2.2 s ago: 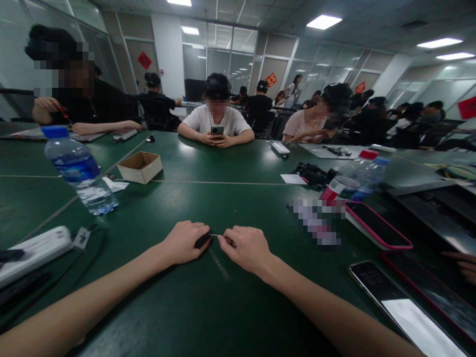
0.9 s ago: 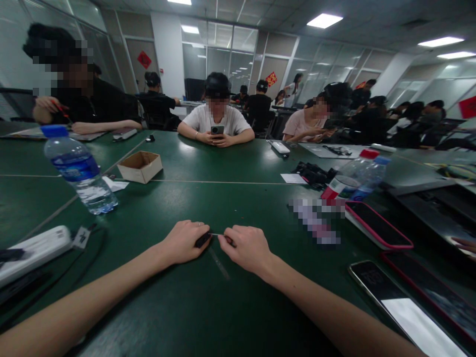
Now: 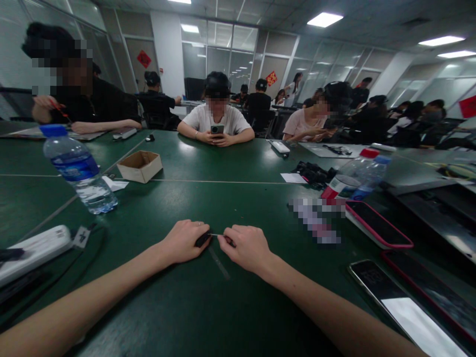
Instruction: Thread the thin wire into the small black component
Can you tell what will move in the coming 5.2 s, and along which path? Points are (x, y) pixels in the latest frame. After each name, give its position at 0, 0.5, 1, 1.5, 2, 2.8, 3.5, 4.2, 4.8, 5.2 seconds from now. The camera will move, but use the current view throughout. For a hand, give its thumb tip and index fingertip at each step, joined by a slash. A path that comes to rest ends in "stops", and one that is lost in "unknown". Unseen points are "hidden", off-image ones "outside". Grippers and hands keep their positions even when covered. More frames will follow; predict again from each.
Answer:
small screwdriver with thin metal shaft: (222, 236) (223, 236) (223, 236) (222, 236) (222, 236) (222, 236) (222, 236) (222, 236) (223, 237) (211, 261)
right hand: (220, 237)/(228, 241) (221, 235)/(228, 239) (220, 237)/(228, 241) (220, 237)/(228, 241) (220, 237)/(228, 241) (221, 237)/(228, 240) (221, 237)/(228, 240) (221, 237)/(229, 241) (221, 237)/(228, 240) (214, 257)/(223, 256)

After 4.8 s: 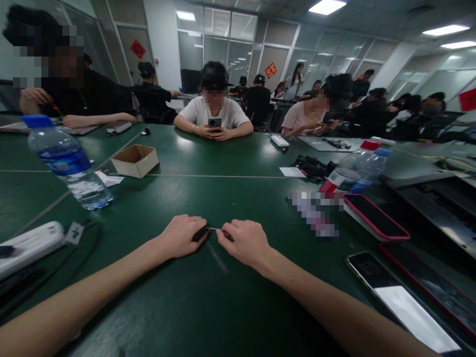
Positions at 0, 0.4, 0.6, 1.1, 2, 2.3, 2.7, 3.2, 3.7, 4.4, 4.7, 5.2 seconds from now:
small screwdriver with thin metal shaft: (221, 231) (210, 255) (215, 238) (219, 231) stops
right hand: (219, 231)/(226, 235) (212, 251)/(221, 250) (214, 239)/(221, 240) (217, 232)/(224, 236) stops

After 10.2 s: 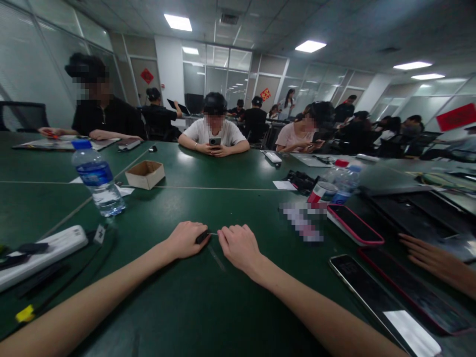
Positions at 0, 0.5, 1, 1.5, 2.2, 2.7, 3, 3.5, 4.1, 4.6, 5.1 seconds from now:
small screwdriver with thin metal shaft: (217, 234) (226, 239) (237, 259) (236, 255) (232, 255) (234, 235) (225, 234) (223, 239) stops
small black component: (202, 237) (204, 234) (202, 247) (203, 244) (198, 246) (203, 241) (206, 240) (204, 242) stops
left hand: (209, 236)/(202, 238) (209, 235)/(206, 237) (203, 244)/(205, 242) (205, 244)/(207, 240) (203, 247)/(202, 246) (210, 240)/(204, 243) (216, 240)/(208, 240) (214, 240)/(204, 243) stops
right hand: (220, 231)/(224, 237) (230, 236)/(231, 246) (241, 249)/(238, 258) (241, 247)/(240, 255) (234, 248)/(237, 254) (234, 229)/(237, 239) (231, 234)/(229, 236) (226, 240)/(226, 242) stops

